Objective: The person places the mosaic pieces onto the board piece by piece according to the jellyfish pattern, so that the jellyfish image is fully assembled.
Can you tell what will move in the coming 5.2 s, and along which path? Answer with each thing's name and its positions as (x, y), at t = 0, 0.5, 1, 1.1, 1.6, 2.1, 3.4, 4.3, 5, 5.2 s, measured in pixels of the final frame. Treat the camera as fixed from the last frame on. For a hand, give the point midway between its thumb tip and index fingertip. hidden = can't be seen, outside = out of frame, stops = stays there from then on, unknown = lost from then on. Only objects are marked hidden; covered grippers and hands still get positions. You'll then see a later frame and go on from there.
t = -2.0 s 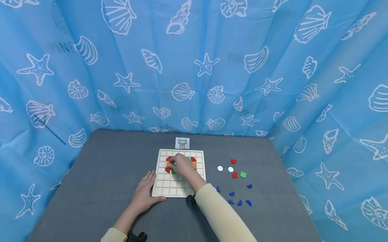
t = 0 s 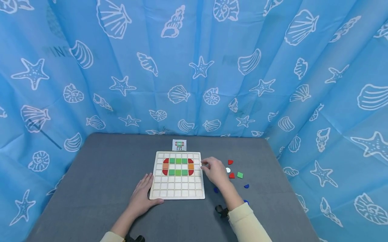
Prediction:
round white eye piece: (217, 169) (216, 169) (217, 167) (217, 168) (217, 170) (213, 166) (186, 164) stops
right hand: (205, 165) (217, 168) (219, 168) (221, 167) (220, 172) (216, 167) (189, 164) (189, 164) (204, 163) (209, 164)

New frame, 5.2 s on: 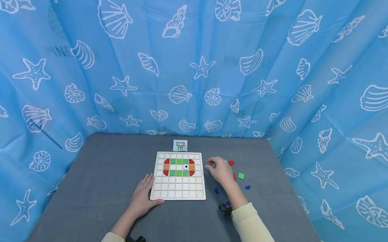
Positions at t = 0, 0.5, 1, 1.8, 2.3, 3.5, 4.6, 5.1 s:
round white eye piece: hidden hidden hidden (222, 173) (219, 169) (185, 162) (172, 167) (173, 167)
right hand: (210, 165) (225, 168) (230, 171) (225, 173) (222, 171) (187, 163) (175, 167) (178, 162)

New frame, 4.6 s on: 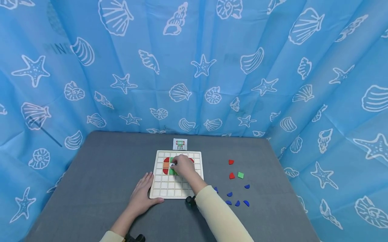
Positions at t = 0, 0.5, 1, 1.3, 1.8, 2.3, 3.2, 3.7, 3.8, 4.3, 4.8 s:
green square mosaic piece: (241, 175) (241, 175) (241, 175) (241, 175) (241, 175) (239, 173) (235, 170) (213, 168) (208, 168) (186, 174) (178, 178)
right hand: (175, 165) (177, 161) (191, 161) (202, 162) (219, 164) (237, 170) (238, 171) (215, 169) (210, 169) (188, 175) (181, 178)

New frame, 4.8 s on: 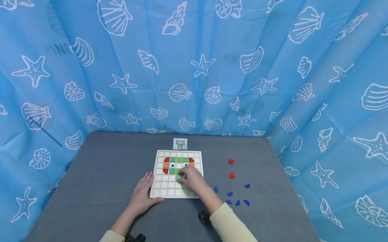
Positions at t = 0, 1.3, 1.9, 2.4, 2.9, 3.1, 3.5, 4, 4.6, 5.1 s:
red quarter-circle mosaic piece: (232, 175) (232, 175) (232, 175) (233, 175) (232, 171) (231, 174) (232, 176) (229, 174) (210, 171) (191, 175)
right hand: (181, 178) (193, 173) (221, 170) (236, 176) (235, 174) (236, 174) (235, 176) (232, 176) (212, 173) (193, 177)

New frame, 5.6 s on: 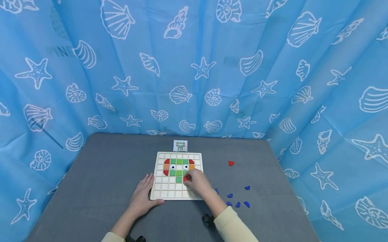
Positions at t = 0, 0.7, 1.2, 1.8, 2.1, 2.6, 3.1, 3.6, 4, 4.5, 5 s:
red quarter-circle mosaic piece: (231, 163) (231, 163) (231, 162) (231, 161) (230, 164) (227, 171) (229, 171) (218, 172) (206, 172) (187, 175) (173, 179)
right hand: (188, 181) (194, 176) (216, 163) (233, 162) (234, 165) (230, 168) (231, 173) (221, 173) (208, 173) (190, 176) (176, 179)

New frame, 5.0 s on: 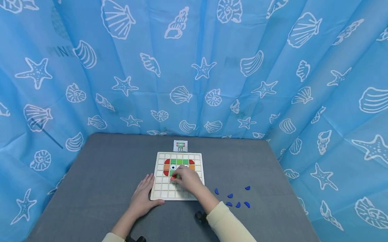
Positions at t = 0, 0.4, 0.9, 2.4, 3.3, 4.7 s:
blue semicircle mosaic piece: (216, 191) (216, 191) (216, 191) (215, 191) (216, 187) (186, 186)
right hand: (176, 179) (175, 181) (176, 182) (219, 189) (218, 189) (188, 189)

